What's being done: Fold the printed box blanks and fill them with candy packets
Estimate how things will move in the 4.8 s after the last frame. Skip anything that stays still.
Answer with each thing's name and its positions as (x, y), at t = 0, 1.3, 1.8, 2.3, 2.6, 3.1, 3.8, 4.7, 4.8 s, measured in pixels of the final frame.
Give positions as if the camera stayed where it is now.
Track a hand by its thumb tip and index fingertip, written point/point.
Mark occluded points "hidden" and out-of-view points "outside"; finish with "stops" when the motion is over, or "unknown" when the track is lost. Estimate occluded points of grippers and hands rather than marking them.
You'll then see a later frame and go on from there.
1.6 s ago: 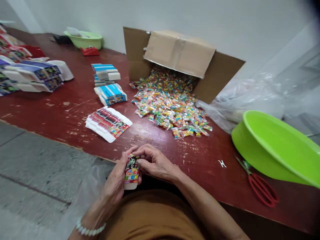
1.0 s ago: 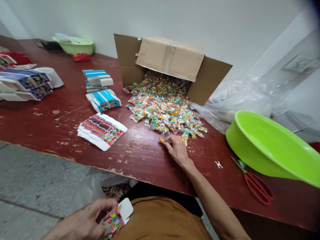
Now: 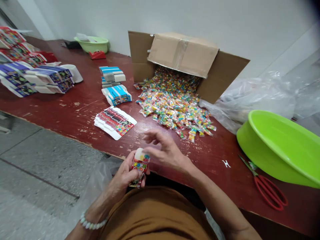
red printed candy box: (139, 169) (135, 171) (129, 172) (119, 171) hidden hidden hidden hidden hidden
red printed candy box: (124, 126) (124, 126) (124, 126) (124, 126) (123, 129) (127, 161) (133, 155) (136, 165) (136, 162)
left hand: (144, 173)/(146, 158) (128, 147)/(146, 148) (125, 149)/(143, 149) (116, 160)/(119, 153) (105, 162)/(105, 156) (127, 159)/(140, 156) (145, 155)/(141, 153) (138, 150)/(130, 149) (136, 148)/(133, 147)
right hand: (143, 151)/(139, 142) (135, 158)/(137, 162) (130, 158)/(132, 162) (131, 130)/(133, 126) (128, 126)/(135, 123) (134, 141)/(137, 140) (139, 146)/(142, 152) (137, 149)/(141, 148) (139, 146)/(142, 149)

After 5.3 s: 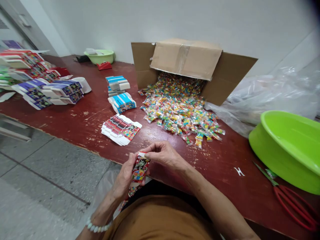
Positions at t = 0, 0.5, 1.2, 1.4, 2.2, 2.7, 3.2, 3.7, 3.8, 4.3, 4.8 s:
red printed candy box: (141, 169) (139, 173) (119, 215) (118, 193) (147, 175) (141, 174) (139, 179) (138, 182) (137, 182) hidden hidden
red printed candy box: (130, 132) (130, 132) (131, 145) (132, 145) (132, 145) (132, 145) (132, 145) (132, 145) (132, 145) (132, 144) (134, 149)
clear candy packet: hidden hidden hidden (169, 126) (151, 153) hidden hidden hidden hidden hidden hidden
left hand: (136, 152)/(148, 152) (137, 154)/(144, 151) (116, 227)/(123, 212) (125, 196)/(130, 186) (155, 173)/(153, 159) (142, 157)/(148, 154) (138, 153)/(148, 153) (136, 155)/(150, 153) (138, 155)/(148, 153) (118, 173)/(118, 167) (133, 156)/(127, 148)
right hand: (141, 156)/(142, 156) (141, 160)/(141, 164) (145, 135)/(146, 128) (167, 131)/(166, 123) (150, 149)/(154, 150) (150, 155)/(149, 153) (143, 167)/(142, 168) (140, 169)/(145, 171) (140, 172)/(142, 174) (137, 143)/(142, 134) (142, 140)/(143, 138)

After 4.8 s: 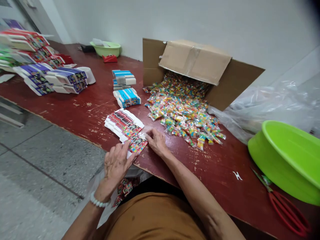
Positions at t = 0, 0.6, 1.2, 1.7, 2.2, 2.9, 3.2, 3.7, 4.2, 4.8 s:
red printed candy box: (137, 145) (149, 167) (148, 160) (152, 162) (150, 168) (147, 168) (149, 167) (155, 169) (141, 194) (154, 174)
clear candy packet: hidden hidden hidden hidden hidden hidden hidden (196, 141) (193, 141) (166, 166)
left hand: (137, 152)/(131, 143) (155, 178)/(162, 171) (161, 160)/(156, 158) (153, 157)/(144, 145) (150, 156)/(148, 155) (146, 149)/(155, 151) (147, 150)/(157, 161) (157, 154)/(157, 149) (141, 198)/(141, 190) (160, 182)/(160, 168)
right hand: (146, 137)/(147, 135) (152, 147)/(152, 143) (153, 155)/(151, 155) (155, 151)/(155, 148) (152, 152)/(154, 154) (151, 154)/(151, 157) (151, 151)/(150, 154) (161, 158)/(156, 155) (190, 143)/(193, 137) (165, 165)/(159, 156)

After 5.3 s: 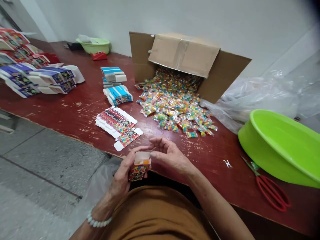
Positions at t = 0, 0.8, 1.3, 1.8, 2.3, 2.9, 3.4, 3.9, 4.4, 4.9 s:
red printed candy box: (139, 169) (138, 171) (132, 171) hidden hidden hidden hidden hidden hidden hidden
red printed candy box: (128, 137) (128, 137) (128, 137) (127, 137) (131, 145) (131, 161) (141, 155) (137, 163) (134, 165) (136, 163)
left hand: (136, 152)/(146, 149) (132, 146)/(149, 146) (137, 152)/(141, 146) (113, 165)/(112, 157) (129, 147)/(130, 139) (144, 161)/(142, 163) (142, 154)/(127, 140) (136, 147)/(136, 149) (134, 145)/(145, 152) unknown
right hand: (148, 156)/(150, 143) (137, 160)/(139, 161) (134, 169)/(133, 161) (130, 138)/(139, 130) (141, 135)/(140, 134) (141, 146)/(138, 136) (142, 145)/(143, 137) (139, 146)/(143, 145) (137, 151)/(138, 153) (137, 149)/(137, 152)

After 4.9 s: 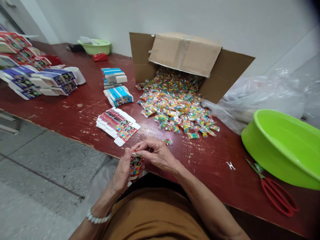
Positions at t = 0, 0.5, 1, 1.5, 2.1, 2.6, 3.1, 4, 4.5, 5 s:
red printed candy box: (136, 166) (145, 174) (123, 195) (135, 175) (133, 175) (134, 172) (135, 174) (130, 173) (121, 179) hidden
clear candy packet: (168, 141) (164, 144) (159, 147) (144, 157) (141, 160) hidden hidden hidden hidden hidden
right hand: (137, 151)/(138, 154) (152, 150)/(150, 143) (158, 149)/(159, 148) (140, 161)/(138, 154) (141, 155)/(136, 157) (141, 156)/(138, 156) (138, 160)/(136, 163) (135, 158)/(136, 162) (134, 141)/(134, 140) (135, 130)/(136, 129)

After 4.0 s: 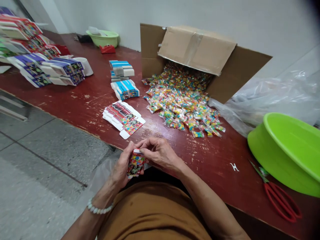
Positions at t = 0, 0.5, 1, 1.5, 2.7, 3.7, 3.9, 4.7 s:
red printed candy box: (135, 164) (126, 170) hidden hidden hidden hidden hidden hidden
red printed candy box: (132, 127) (132, 127) (129, 129) (139, 154) (141, 158) (141, 155) (140, 157) (142, 176)
left hand: (135, 141)/(148, 142) (127, 156)/(128, 150) (115, 143)/(109, 133) (145, 159)/(152, 156) (141, 145)/(138, 145) unknown
right hand: (140, 151)/(142, 155) (139, 134)/(139, 134) (140, 124)/(141, 123) (139, 137)/(139, 138) (143, 141)/(147, 142) (142, 142)/(141, 143) (142, 145)/(146, 149) (167, 125)/(166, 122)

